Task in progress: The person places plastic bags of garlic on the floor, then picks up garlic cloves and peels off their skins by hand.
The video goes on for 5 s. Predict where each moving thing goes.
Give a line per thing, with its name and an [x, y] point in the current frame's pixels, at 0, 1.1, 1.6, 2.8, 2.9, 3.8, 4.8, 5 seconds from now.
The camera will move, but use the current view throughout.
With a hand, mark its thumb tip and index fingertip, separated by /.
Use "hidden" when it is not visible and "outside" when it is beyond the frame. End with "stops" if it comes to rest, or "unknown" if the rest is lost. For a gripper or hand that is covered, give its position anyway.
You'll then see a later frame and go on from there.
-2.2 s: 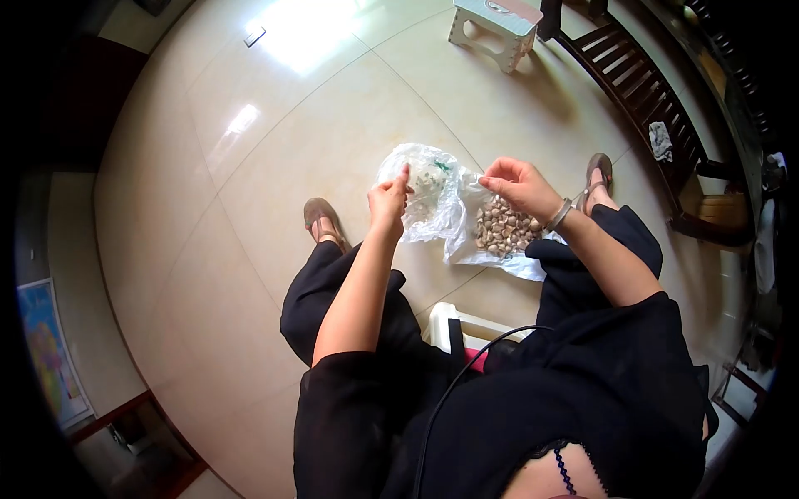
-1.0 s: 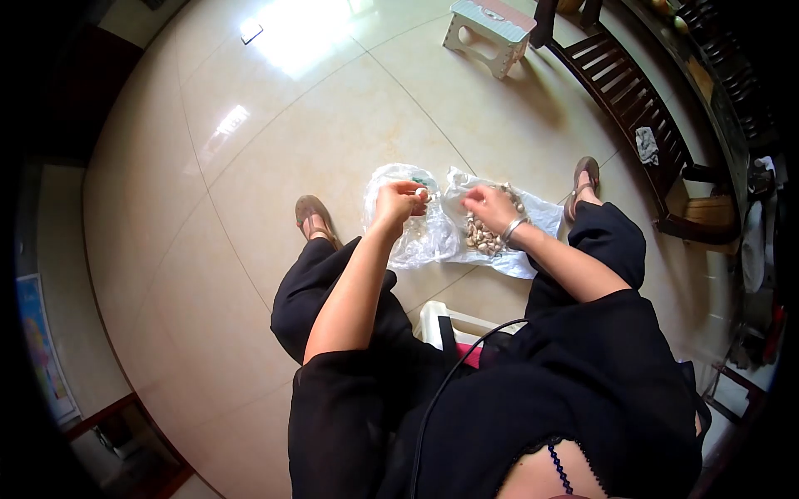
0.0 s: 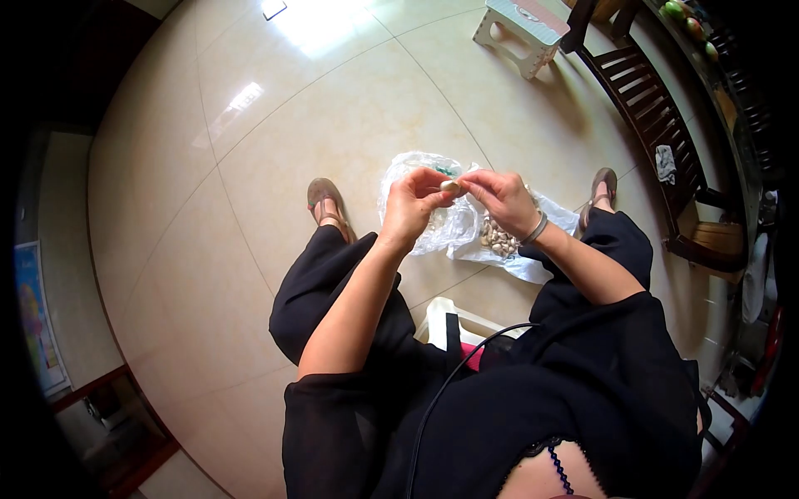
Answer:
garlic clove: [449, 186] [457, 195] [458, 197] [447, 189] [444, 183] [449, 174] [441, 168] [439, 170]
left hand: [448, 192]/[449, 183] [459, 196]/[462, 192] [456, 197]/[459, 195] [445, 194]/[450, 183] [442, 191]/[445, 178] [444, 178]/[443, 169] [432, 172]/[437, 159] [430, 172]/[437, 159]
right hand: [469, 186]/[462, 183] [474, 196]/[469, 199] [469, 200]/[468, 203] [466, 185]/[460, 189] [468, 179]/[462, 183] [472, 169]/[464, 166] [469, 178]/[462, 172] [457, 189]/[451, 185]

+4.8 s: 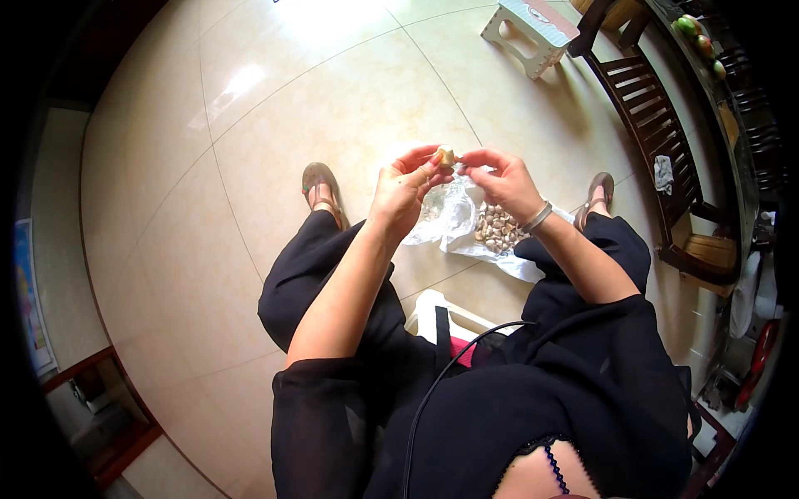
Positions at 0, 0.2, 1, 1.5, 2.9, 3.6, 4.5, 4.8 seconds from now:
left hand: [437, 158]/[442, 147] [434, 159]/[442, 146] [445, 169]/[454, 158] [446, 169]/[453, 157] [441, 165]/[445, 151] [448, 171]/[457, 157] [445, 164]/[446, 162] [443, 165]/[443, 163]
right hand: [473, 168]/[466, 162] [459, 179]/[453, 175] [468, 162]/[466, 167] [468, 165]/[465, 165] [473, 164]/[470, 168] [465, 159]/[466, 175] [465, 169]/[464, 171] [467, 174]/[463, 172]

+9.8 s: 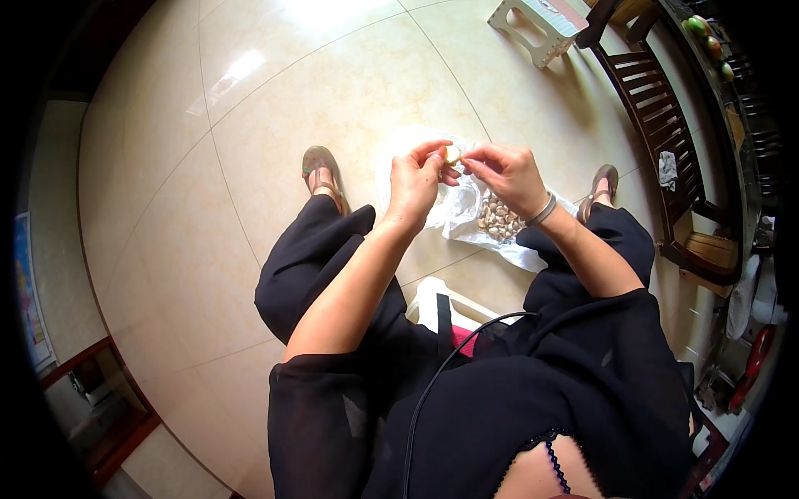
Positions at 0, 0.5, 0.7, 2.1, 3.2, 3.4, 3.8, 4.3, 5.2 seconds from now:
garlic clove: [452, 155] [452, 155] [451, 156] [482, 159] [484, 157] [488, 157] [483, 156] [488, 150] [457, 157]
left hand: [444, 150]/[454, 146] [442, 151]/[455, 146] [442, 156]/[455, 150] [471, 147]/[476, 162] [477, 143]/[485, 155] [480, 142]/[488, 155] [480, 140]/[486, 152] [478, 141]/[488, 148] [451, 153]/[461, 149]
right hand: [470, 164]/[471, 158] [472, 161]/[472, 160] [478, 153]/[477, 151] [491, 140]/[492, 155] [492, 153]/[490, 162] [496, 152]/[493, 164] [494, 147]/[489, 167] [513, 137]/[509, 158] [477, 149]/[480, 157]

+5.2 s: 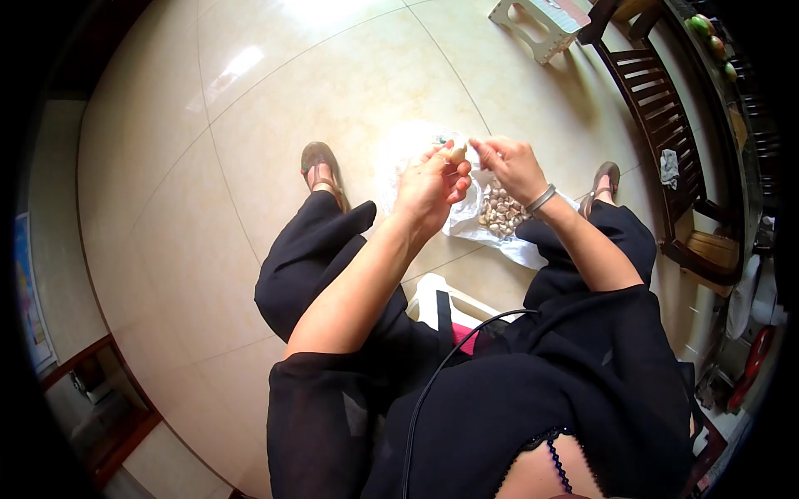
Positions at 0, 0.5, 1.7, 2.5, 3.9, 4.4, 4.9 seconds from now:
garlic clove: [457, 155] [482, 163] [488, 162] [495, 163] [476, 147] [509, 150] [540, 159]
left hand: [452, 150]/[462, 146] [476, 155]/[483, 157] [479, 159]/[473, 155] [488, 159]/[479, 157] [468, 148]/[468, 135] [497, 144]/[504, 138] [544, 161]/[541, 164]
right hand: [477, 146]/[480, 155] [485, 155]/[484, 153] [495, 149]/[491, 158] [504, 158]/[499, 166] [495, 142]/[497, 140] [514, 165]/[519, 139] [548, 174]/[553, 160]

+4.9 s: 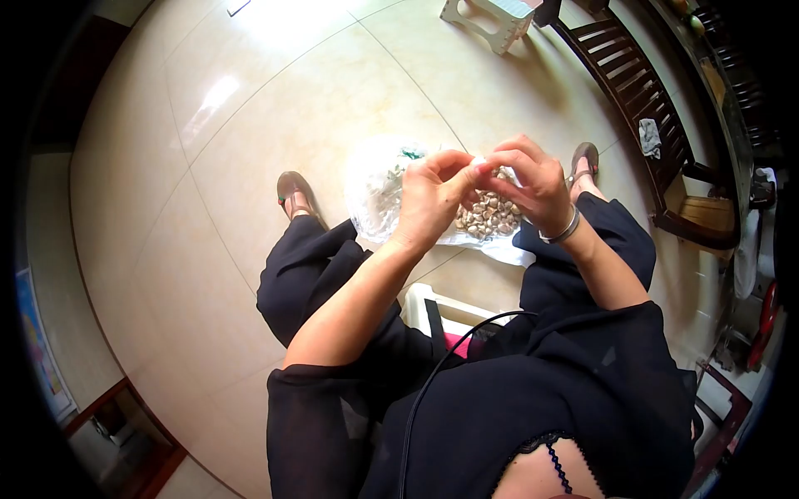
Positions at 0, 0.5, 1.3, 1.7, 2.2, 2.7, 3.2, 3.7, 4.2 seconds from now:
garlic clove: [479, 163] [491, 165] [492, 159] [489, 159] [484, 160] [484, 160] [491, 152] [485, 153] [472, 160]
left hand: [483, 165]/[485, 168] [482, 159]/[491, 164] [479, 166]/[485, 153] [467, 159]/[471, 155] [470, 166]/[470, 160] [469, 170]/[471, 165] [461, 168]/[458, 164] [390, 176]/[390, 173] [463, 150]/[468, 157]

